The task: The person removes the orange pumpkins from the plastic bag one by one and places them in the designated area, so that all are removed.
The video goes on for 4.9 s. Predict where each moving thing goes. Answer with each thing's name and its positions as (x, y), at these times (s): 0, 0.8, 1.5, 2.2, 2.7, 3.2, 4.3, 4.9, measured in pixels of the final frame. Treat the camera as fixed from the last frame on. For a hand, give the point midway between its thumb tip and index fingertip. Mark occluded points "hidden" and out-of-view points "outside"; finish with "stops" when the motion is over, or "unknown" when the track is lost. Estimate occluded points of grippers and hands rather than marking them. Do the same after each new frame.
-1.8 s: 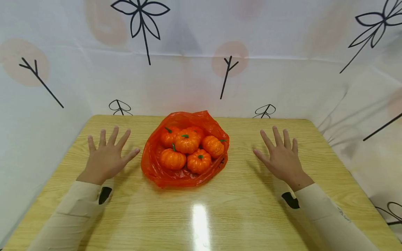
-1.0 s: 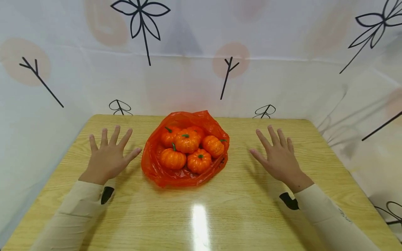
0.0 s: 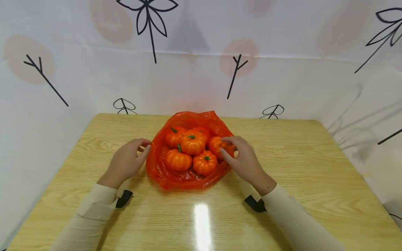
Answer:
small orange pumpkin: (192, 143) (192, 143) (194, 140) (195, 141) (203, 140) (214, 139) (235, 126) (247, 122)
right hand: (226, 146) (202, 143) (201, 143) (204, 145) (212, 146) (223, 144) (245, 132) (256, 127)

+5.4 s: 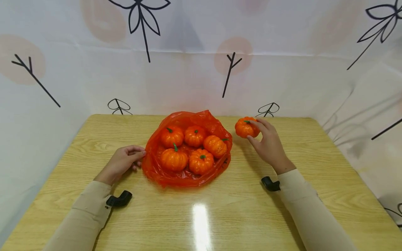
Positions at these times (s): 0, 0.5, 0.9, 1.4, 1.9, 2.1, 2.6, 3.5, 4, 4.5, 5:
right hand: (255, 130) (256, 133) (255, 134) (254, 135) (256, 128) (254, 128) (238, 135) (223, 147) stops

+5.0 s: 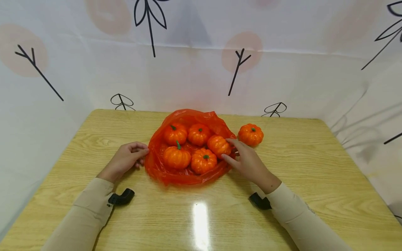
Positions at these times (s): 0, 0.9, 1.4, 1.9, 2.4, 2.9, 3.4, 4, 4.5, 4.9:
small orange pumpkin: (219, 146) (218, 147) (219, 147) (218, 147) (223, 143) (225, 142) (230, 137) (249, 125) (262, 121) (271, 121)
right hand: (229, 149) (229, 149) (230, 150) (229, 151) (234, 148) (237, 146) (243, 140) (260, 128) (273, 124) (280, 123)

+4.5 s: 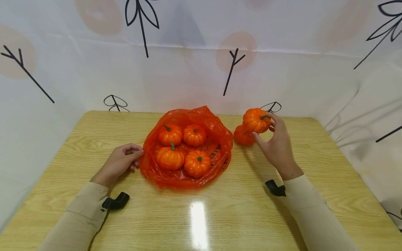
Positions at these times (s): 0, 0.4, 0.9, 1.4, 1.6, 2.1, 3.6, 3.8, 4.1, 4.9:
small orange pumpkin: (257, 121) (265, 121) (270, 125) (271, 131) (271, 133) stops
right hand: (267, 124) (275, 123) (280, 125) (281, 130) (281, 132) (281, 134) (228, 146) (218, 149) (203, 157) (202, 167)

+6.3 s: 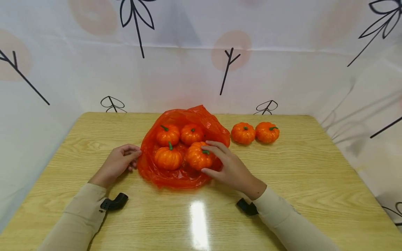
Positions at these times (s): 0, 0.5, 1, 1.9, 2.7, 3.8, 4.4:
small orange pumpkin: (200, 156) (216, 147) (239, 130) (263, 119) (280, 118) (294, 120) (295, 128)
right hand: (207, 160) (222, 151) (245, 135) (269, 123) (286, 121) (300, 121) (303, 126)

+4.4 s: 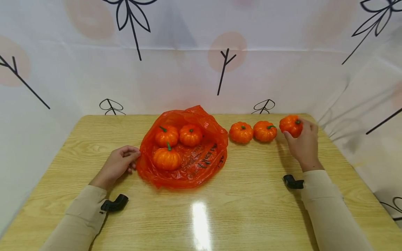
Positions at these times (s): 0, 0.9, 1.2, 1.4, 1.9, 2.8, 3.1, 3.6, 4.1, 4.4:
small orange pumpkin: (291, 126) (289, 133) stops
right hand: (299, 125) (295, 132) (296, 132) (297, 129) (294, 125) (259, 133) (252, 131) (231, 130) (207, 132) (196, 136)

